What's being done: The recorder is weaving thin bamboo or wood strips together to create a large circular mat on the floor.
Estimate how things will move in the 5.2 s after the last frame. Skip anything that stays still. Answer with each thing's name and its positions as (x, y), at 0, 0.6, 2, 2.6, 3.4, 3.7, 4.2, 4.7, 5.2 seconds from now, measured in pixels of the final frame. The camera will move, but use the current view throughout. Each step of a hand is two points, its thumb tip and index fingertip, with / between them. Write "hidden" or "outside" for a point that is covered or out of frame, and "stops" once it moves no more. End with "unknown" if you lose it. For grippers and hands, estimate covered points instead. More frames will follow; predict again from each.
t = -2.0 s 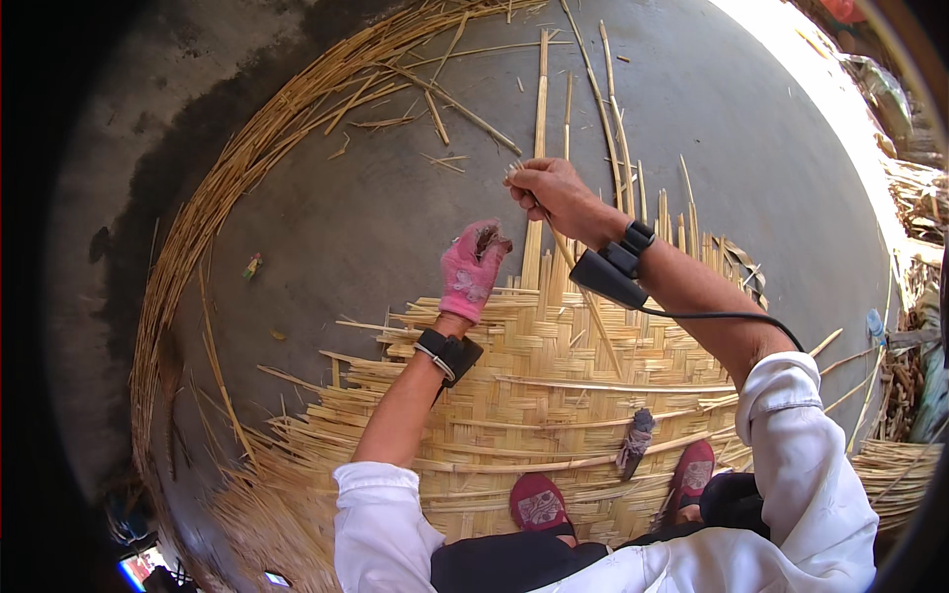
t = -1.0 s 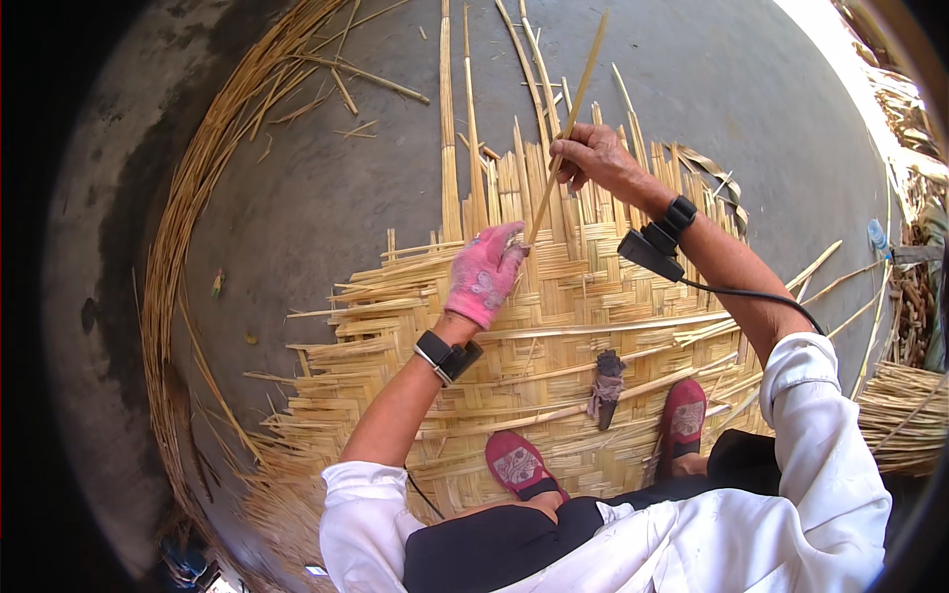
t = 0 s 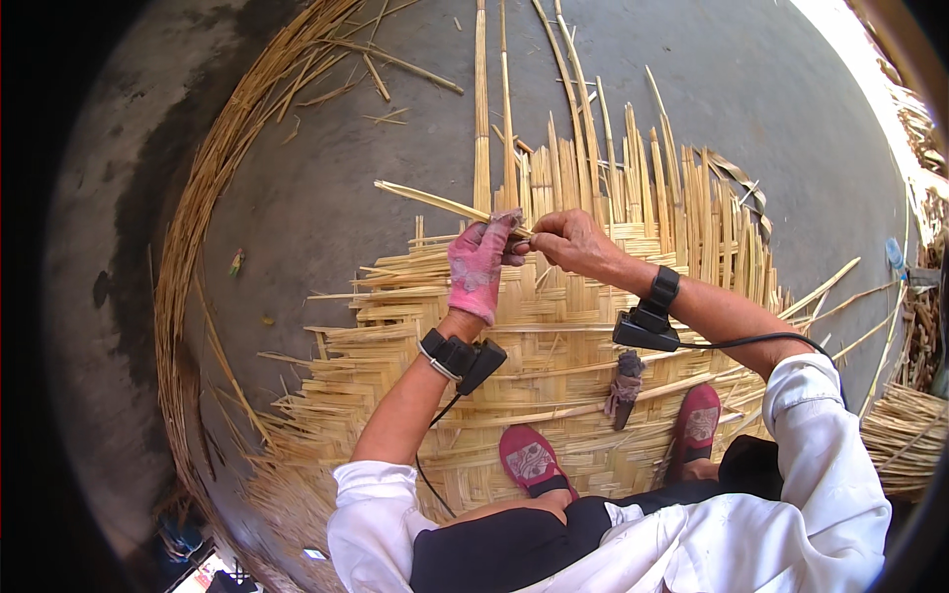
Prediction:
flat bamboo strip: (452, 206) hidden (591, 161) (581, 186) (577, 277) (578, 279) (571, 276) (573, 247) (563, 249)
left hand: (509, 219)/(515, 218) (547, 299)/(540, 302) (544, 255)/(547, 227) (548, 243)/(545, 226) (552, 252)/(577, 223) (552, 257)/(578, 231) (553, 256)/(580, 230) (547, 248)/(580, 225) (549, 242)/(578, 229)
right hand: (539, 238)/(540, 250) (550, 254)/(537, 248) (580, 181)/(578, 185) (569, 214)/(568, 214) (591, 255)/(582, 248) (588, 266)/(592, 273) (568, 281)/(572, 286) (562, 269)/(565, 275) (555, 273)/(566, 273)

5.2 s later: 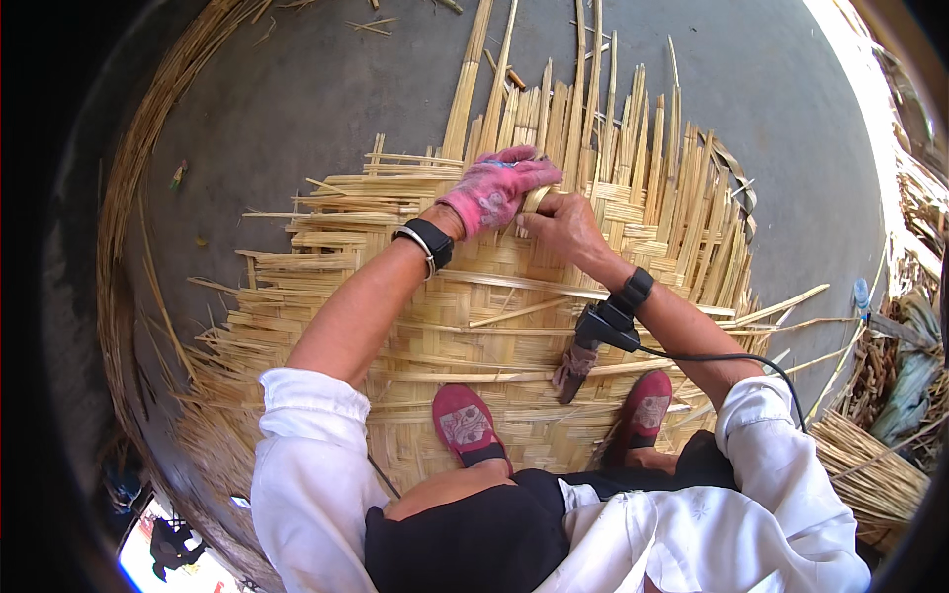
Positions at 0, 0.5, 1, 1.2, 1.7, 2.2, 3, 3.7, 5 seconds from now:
short bamboo strip: (519, 311) (519, 311) (519, 311) (507, 312) (611, 255) (542, 120) (534, 115) hidden hidden
left hand: (522, 186)/(558, 178) (532, 192)/(555, 176) (544, 195)/(555, 174) (544, 209)/(555, 186) (532, 220)/(549, 200) (460, 172)/(469, 137) (455, 164)/(458, 137) (475, 165)/(473, 152) (469, 164)/(470, 151)
right hand: (522, 221)/(534, 224) (530, 224)/(541, 230) (556, 295)/(555, 289) (540, 314)/(529, 302) (613, 261)/(610, 259) (532, 124)/(532, 131) (523, 124)/(523, 132) (546, 109)/(547, 118) (514, 150)/(518, 156)

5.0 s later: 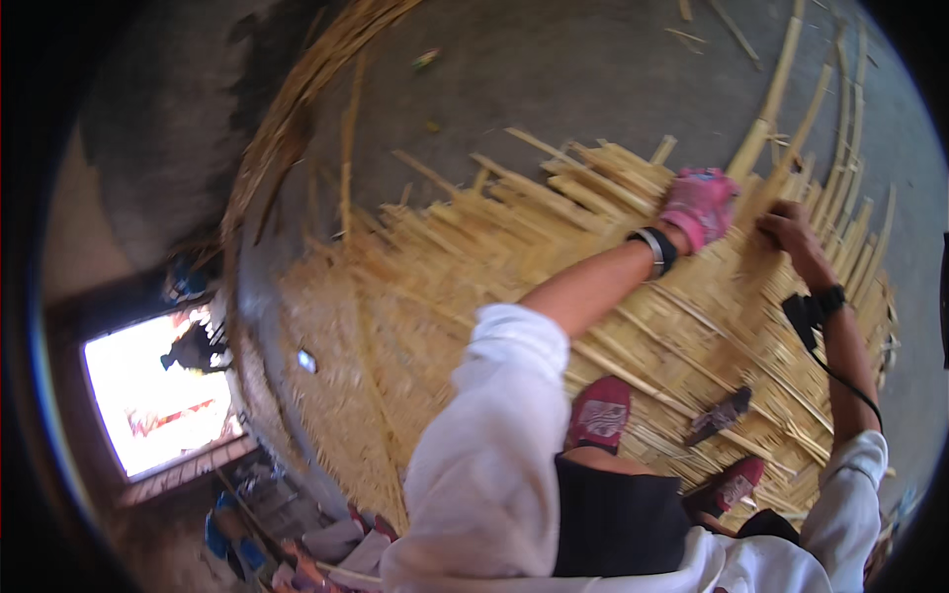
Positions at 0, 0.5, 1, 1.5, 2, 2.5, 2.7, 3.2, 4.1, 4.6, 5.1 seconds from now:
short bamboo strip: hidden (770, 222) (767, 209) (748, 246) (737, 247) (733, 224) (738, 224) stops
left hand: (729, 206)/(733, 196) (721, 202)/(740, 185) (731, 210)/(756, 197) (728, 218)/(757, 220) (719, 215)/(757, 225) (724, 212)/(751, 222) (724, 212)/(750, 223) (724, 207)/(751, 216) (707, 252)/(704, 227) (705, 250)/(714, 221) (708, 231)/(707, 227)
right hand: (762, 215)/(761, 221) (760, 225)/(757, 224) (753, 215)/(751, 214) (760, 246)/(757, 232) (735, 245)/(738, 254) (725, 225)/(725, 229) (725, 225)/(726, 230) (723, 228)/(725, 236) (732, 229)/(728, 238) stops

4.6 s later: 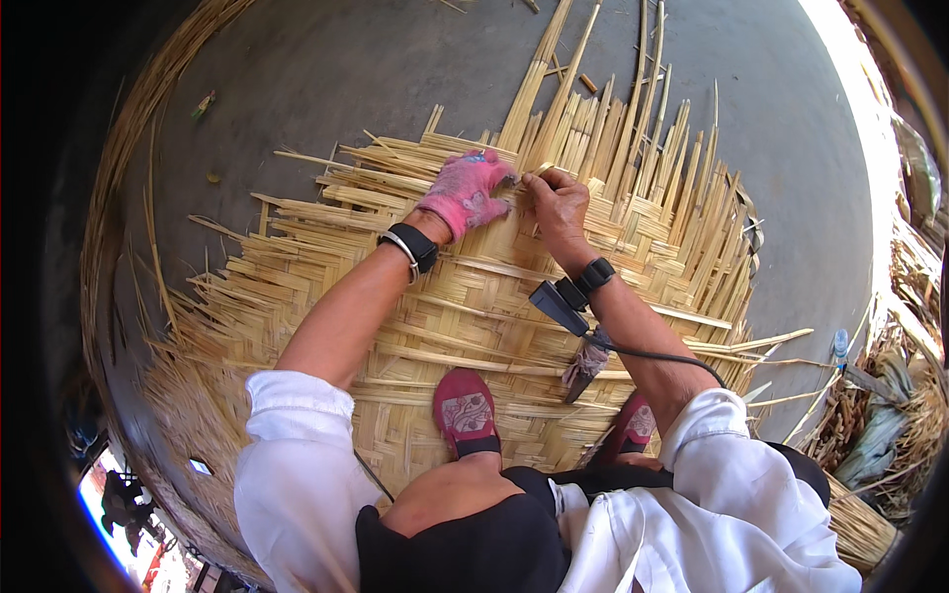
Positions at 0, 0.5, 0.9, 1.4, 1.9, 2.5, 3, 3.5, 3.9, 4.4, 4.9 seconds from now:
knife with cloth-wrapped handle: (586, 366) (586, 366) (586, 366) (586, 366) (586, 366) (586, 366) (576, 374) (578, 290) (535, 132) (531, 129) (553, 131)
long wide bamboo strip: (535, 71) (535, 71) (535, 71) (535, 71) (535, 71) (535, 71) (535, 71) (564, 17) outside outside outside
narrow bamboo strip: (571, 74) (571, 74) (571, 74) (571, 74) (571, 74) (571, 74) (571, 74) (571, 74) (571, 74) (571, 74) outside
left hand: (506, 207)/(508, 175) (504, 187)/(503, 183) (505, 186)/(502, 184) (509, 185)/(502, 183) (535, 166)/(517, 170) (530, 184)/(513, 171) (508, 225)/(527, 192) (523, 102)/(522, 83) (544, 60)/(544, 62) (543, 60)/(537, 66) (575, 66)/(571, 72)
right hand: (527, 177)/(529, 186) (529, 178)/(531, 187) (525, 187)/(528, 186) (523, 177)/(531, 183) (532, 177)/(536, 186) (593, 177)/(598, 184) (589, 363)/(580, 357) (596, 311)/(595, 283) (528, 140)/(551, 142) (530, 137)/(551, 143) (554, 140)/(571, 147)

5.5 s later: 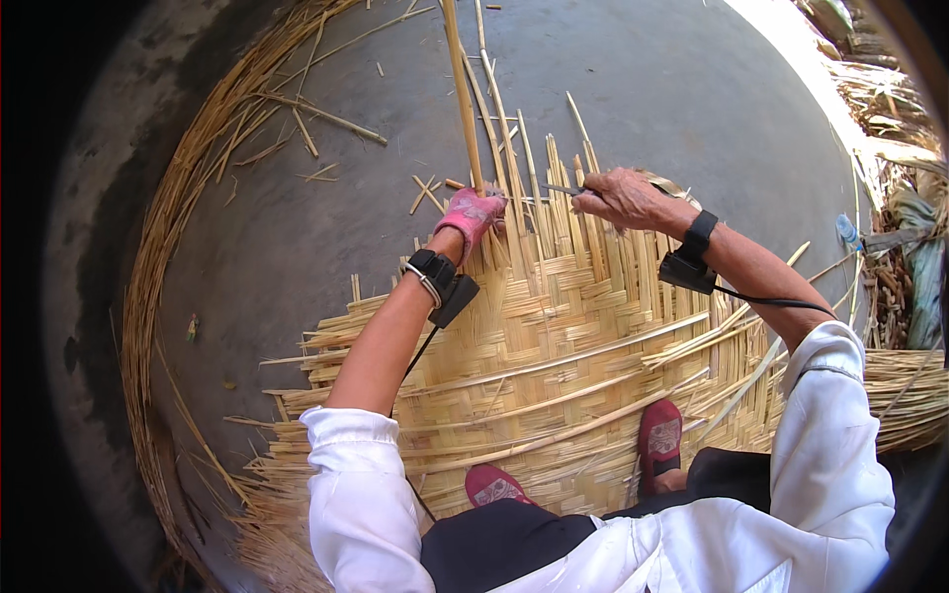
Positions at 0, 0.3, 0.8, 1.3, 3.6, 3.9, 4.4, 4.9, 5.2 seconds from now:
knife with cloth-wrapped handle: (578, 191) (551, 223) (534, 227) hidden (279, 431) (273, 469) (267, 486) (254, 468) (293, 490)
slender bamboo strip: hidden hidden hidden hidden hidden (212, 514) (186, 508) (212, 524) (221, 560)
left hand: (505, 194)/(504, 198) (507, 166)/(502, 169) (512, 141)/(516, 148) (580, 190)/(579, 185) (274, 473)/(269, 464) (262, 494)/(256, 486) (257, 484)/(256, 482) (258, 488)/(260, 486) (243, 513)/(231, 502)
right hand: (575, 195)/(593, 204) (554, 230)/(576, 228) (535, 233)/(554, 223) (535, 201)/(552, 199) (276, 439)/(280, 425) (273, 481)/(279, 462) (271, 490)/(266, 474) (258, 475)/(259, 461) (288, 507)/(290, 489)

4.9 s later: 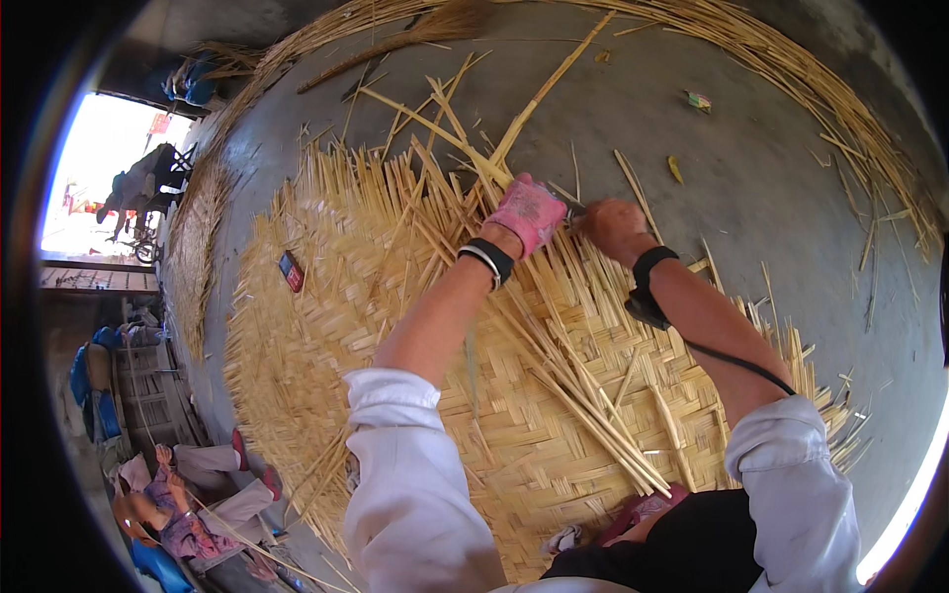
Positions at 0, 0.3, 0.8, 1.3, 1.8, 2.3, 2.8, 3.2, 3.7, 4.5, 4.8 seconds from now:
knife with cloth-wrapped handle: (575, 211) (607, 301) (656, 468) (656, 468) hidden hidden hidden hidden hidden hidden hidden
slender bamboo strip: (433, 127) (439, 179) (630, 330) (754, 442) (758, 494) (831, 435) (773, 501) hidden hidden hidden hidden
left hand: (545, 218)/(544, 218) (585, 242)/(617, 229) (693, 404)/(696, 394) (739, 452)/(734, 442) (745, 478)/(737, 478) (755, 520)/(772, 507) (747, 498)/(745, 491) (697, 518)/(745, 499) (689, 516)/(742, 504) (718, 492)/(736, 486) (708, 519)/(729, 521)
right hand: (575, 222)/(591, 219) (610, 317)/(627, 310) (720, 419)/(725, 406) (737, 469)/(747, 459) (749, 495)/(754, 490) (773, 497)/(762, 501) (753, 510)/(740, 518) (793, 551)/(792, 556) outside (717, 586)/(721, 588) (731, 585)/(733, 586)

